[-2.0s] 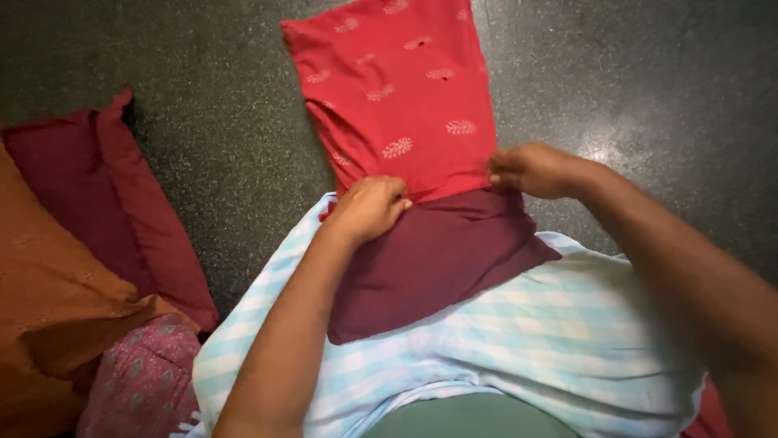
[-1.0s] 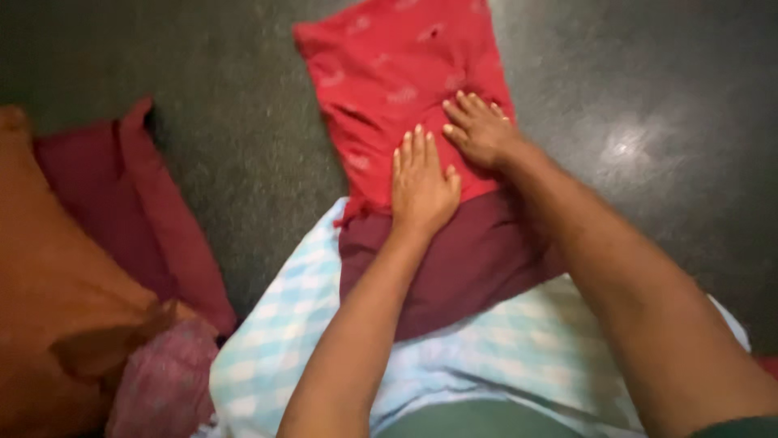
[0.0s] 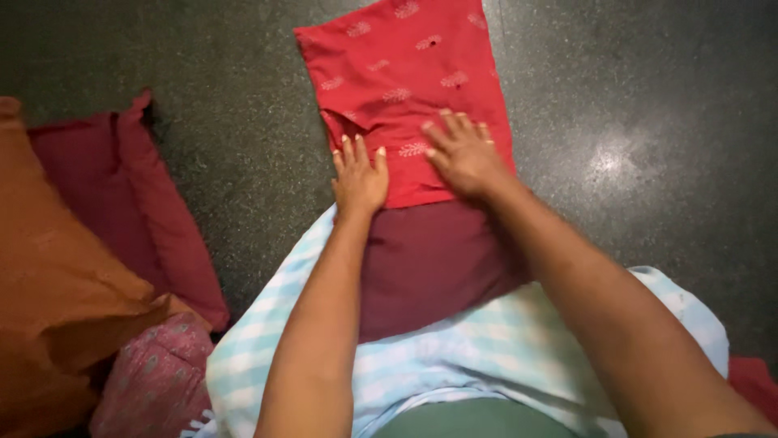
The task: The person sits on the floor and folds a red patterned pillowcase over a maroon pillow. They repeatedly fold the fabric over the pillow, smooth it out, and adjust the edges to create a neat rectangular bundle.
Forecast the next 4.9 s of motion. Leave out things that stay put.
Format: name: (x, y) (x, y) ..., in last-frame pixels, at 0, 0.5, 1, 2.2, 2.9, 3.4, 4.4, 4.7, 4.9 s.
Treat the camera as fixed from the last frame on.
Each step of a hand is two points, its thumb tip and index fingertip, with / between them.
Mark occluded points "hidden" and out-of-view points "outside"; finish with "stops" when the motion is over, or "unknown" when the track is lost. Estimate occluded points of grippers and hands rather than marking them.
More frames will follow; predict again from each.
red patterned pillowcase: (407, 103) (400, 84) (398, 84) (398, 84) (397, 86) (401, 91) (413, 92) (414, 92) (407, 97)
maroon pillow: (433, 262) (430, 240) (430, 237) (433, 240) (433, 239) (439, 245) (436, 248) (431, 251) (422, 256)
left hand: (385, 153)/(357, 136) (383, 166)/(354, 147) (384, 174)/(358, 151) (383, 175)/(357, 151) (382, 174)/(357, 152) (412, 198)/(385, 153) (376, 176)/(372, 168) (350, 165)/(349, 167) (348, 196)/(345, 197)
right hand: (429, 152)/(432, 121) (469, 144)/(485, 121) (481, 147)/(499, 128) (482, 146)/(499, 128) (482, 144)/(499, 128) (495, 177)/(505, 161) (457, 196)/(472, 184) stops

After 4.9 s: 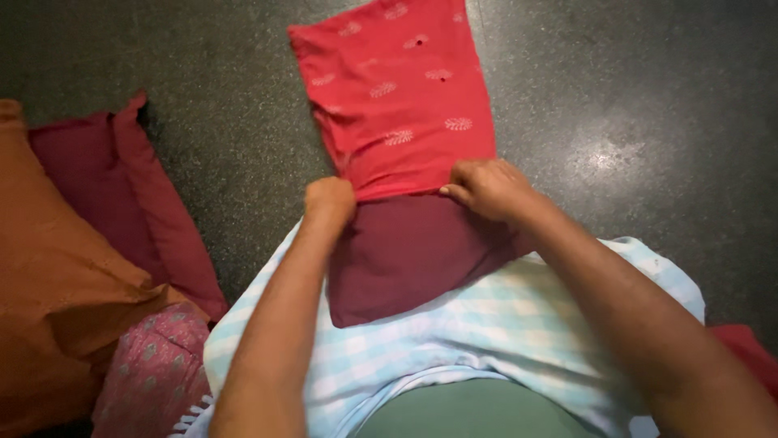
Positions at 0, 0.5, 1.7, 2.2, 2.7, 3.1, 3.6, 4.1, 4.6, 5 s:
red patterned pillowcase: (396, 97) (376, 116) (406, 101) (410, 107) (409, 103) (401, 108) (385, 108) (377, 101) (386, 102) (391, 100)
maroon pillow: (416, 252) (421, 258) (432, 247) (429, 251) (425, 252) (425, 254) (416, 255) (430, 248) (431, 240) (430, 239)
left hand: (344, 195)/(341, 196) (350, 229)/(345, 231) (417, 201)/(410, 193) (440, 212)/(424, 208) (354, 187)/(355, 180) (357, 220)/(358, 213) (361, 209)/(356, 218) (396, 168)/(373, 137) (394, 166)/(369, 139) (391, 170)/(363, 148)
right hand: (443, 191)/(457, 185) (456, 201)/(462, 194) (485, 195)/(488, 189) (494, 210)/(487, 204) (470, 190)/(477, 189) (385, 211)/(386, 197) (391, 194)/(389, 187) (417, 132)/(428, 98) (447, 125)/(476, 100) (443, 131)/(472, 106)

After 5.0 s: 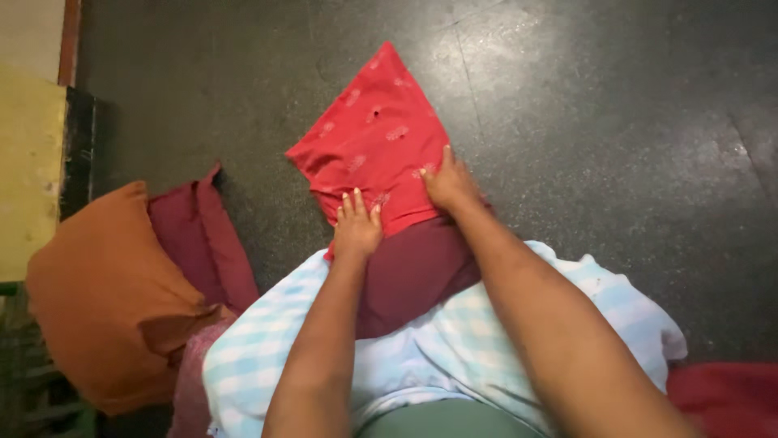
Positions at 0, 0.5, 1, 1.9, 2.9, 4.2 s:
red patterned pillowcase: (374, 144) (375, 141) (368, 135) (359, 139) (363, 139) (326, 138)
maroon pillow: (416, 270) (412, 265) (419, 261) (409, 272) (410, 269) (346, 256)
left hand: (378, 206)/(354, 186) (377, 207)/(354, 187) (379, 203)/(357, 179) (367, 206)/(349, 181) (367, 205)/(348, 179) (301, 179)/(295, 168)
right hand: (422, 169)/(452, 143) (429, 166)/(454, 151) (439, 168)/(449, 172) (425, 165)/(429, 175) (439, 155)/(443, 167) (408, 152)/(413, 170)

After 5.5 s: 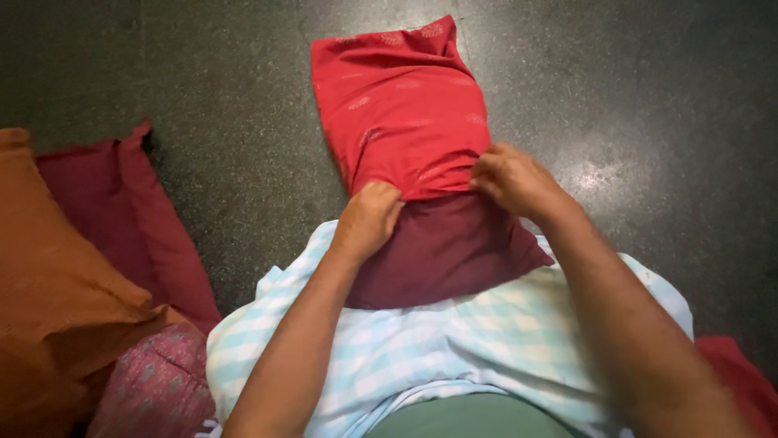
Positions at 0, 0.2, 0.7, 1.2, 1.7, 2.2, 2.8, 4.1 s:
red patterned pillowcase: (401, 112) (400, 107) (408, 125) (414, 139) (409, 134) (407, 132) (408, 134) (400, 131)
maroon pillow: (438, 247) (434, 244) (436, 263) (435, 271) (434, 264) (430, 264) stops
left hand: (401, 203)/(397, 199) (395, 192)/(384, 196) (408, 218)/(398, 221) (407, 240)/(397, 244) (400, 204)/(392, 210) (361, 181)/(357, 183) (369, 186)/(363, 186) (405, 197)/(398, 197)
right hand: (472, 184)/(475, 174) (465, 183)/(465, 176) (469, 196)/(472, 194) (468, 216)/(469, 210) (467, 192)/(468, 193) (463, 172)/(463, 148) (441, 167)/(444, 163) (438, 188)/(438, 182)

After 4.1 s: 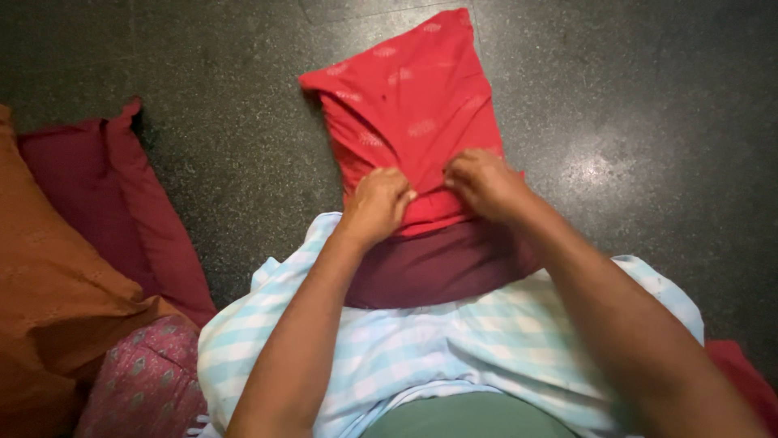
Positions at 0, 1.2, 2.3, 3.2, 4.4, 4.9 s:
red patterned pillowcase: (411, 124) (413, 124) (414, 121) (424, 128) (384, 67) (403, 81)
maroon pillow: (435, 264) (454, 261) (455, 251) (451, 258) (426, 184) (435, 210)
left hand: (414, 192)/(406, 192) (399, 169)/(377, 145) (466, 160)/(456, 156) (478, 193)/(469, 181) (377, 146)/(375, 131) (398, 172)/(388, 166)
right hand: (447, 184)/(447, 177) (500, 129)/(501, 135) (501, 136)/(501, 154) (503, 171)/(496, 176) (468, 119)/(472, 104) (487, 155)/(486, 151)

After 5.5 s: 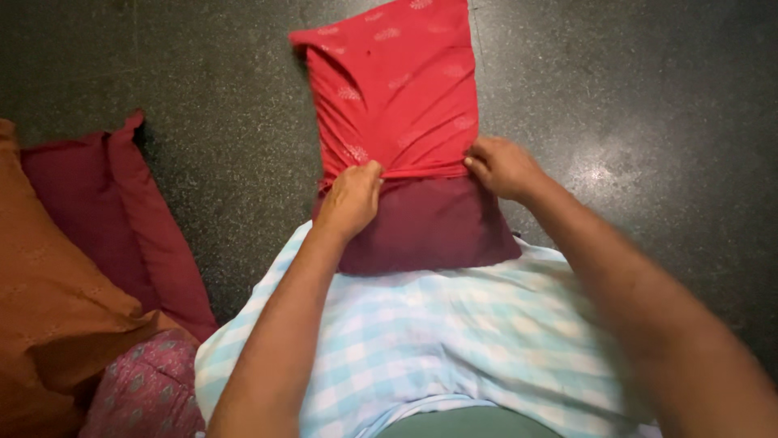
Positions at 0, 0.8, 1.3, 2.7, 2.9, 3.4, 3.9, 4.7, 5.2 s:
red patterned pillowcase: (394, 91) (398, 93) (395, 93) (397, 97) (393, 93) (382, 86) (396, 94) (403, 83) (411, 85)
maroon pillow: (425, 225) (428, 229) (428, 226) (414, 224) (410, 218) (405, 206) (412, 206) stops
left hand: (381, 177)/(376, 176) (373, 196)/(363, 188) (379, 198)/(365, 191) (383, 190)/(352, 177) (384, 189)/(353, 174) (385, 197)/(360, 179) (386, 206)/(362, 174) (387, 205)/(363, 177) (377, 206)/(357, 181)
right hand: (467, 162)/(471, 157) (466, 177)/(469, 168) (458, 176)/(468, 163) (425, 230)/(432, 173) (423, 217)/(431, 165) (425, 200)/(435, 151) (434, 200)/(445, 153) (426, 199)/(433, 152) (430, 206)/(437, 162)

